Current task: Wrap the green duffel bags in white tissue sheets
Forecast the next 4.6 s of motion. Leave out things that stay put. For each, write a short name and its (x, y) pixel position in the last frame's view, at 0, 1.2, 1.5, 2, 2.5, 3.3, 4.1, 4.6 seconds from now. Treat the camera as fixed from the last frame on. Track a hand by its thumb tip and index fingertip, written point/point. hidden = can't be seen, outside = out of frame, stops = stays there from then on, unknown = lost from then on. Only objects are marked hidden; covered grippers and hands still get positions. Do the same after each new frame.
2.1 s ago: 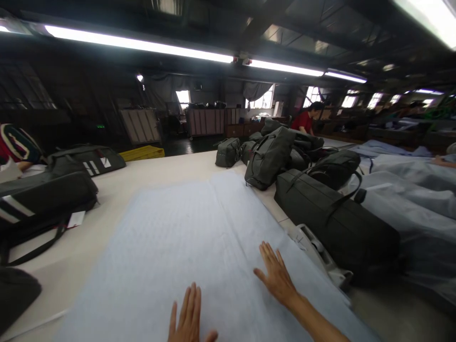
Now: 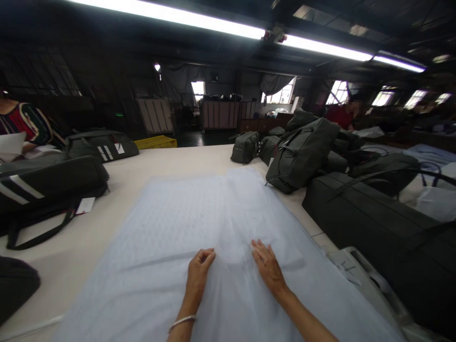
white tissue sheet: (214, 252) (206, 244) (207, 244) (207, 243) (206, 243) (207, 243) (207, 243) (213, 244)
left hand: (214, 253)/(213, 258) (217, 282)/(214, 277) (212, 255)/(211, 235) (202, 254)/(205, 240) (200, 251)/(203, 237) (211, 259)/(217, 247) (218, 259)/(218, 246) (219, 243)/(220, 232)
right hand: (253, 252)/(248, 245) (221, 264)/(222, 242) (220, 261)/(224, 241) (222, 269)/(223, 247) (222, 270)/(221, 248) (234, 246)/(229, 241) (224, 267)/(223, 247) (227, 263)/(227, 243)

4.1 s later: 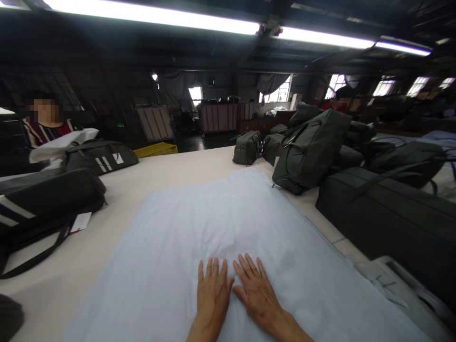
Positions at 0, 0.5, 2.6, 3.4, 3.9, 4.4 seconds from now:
white tissue sheet: (214, 258) (221, 259) hidden (221, 263) (207, 248) (206, 245)
left hand: (227, 276)/(226, 261) (227, 258)/(228, 243) unknown
right hand: (234, 287)/(232, 263) (238, 283)/(236, 258) outside unknown

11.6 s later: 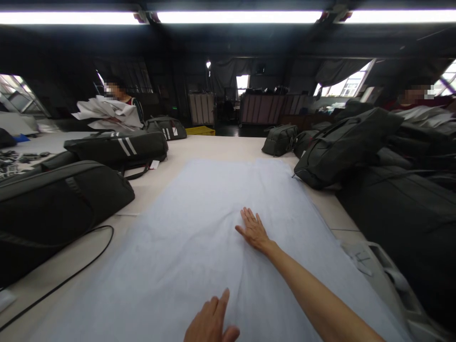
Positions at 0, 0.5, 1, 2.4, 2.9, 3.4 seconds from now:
white tissue sheet: (228, 242) (233, 281) (223, 338) hidden (243, 313) (240, 322)
right hand: (235, 228)/(239, 213) outside/(248, 334) outside (455, 307)/(449, 312) (446, 316)/(438, 324) outside

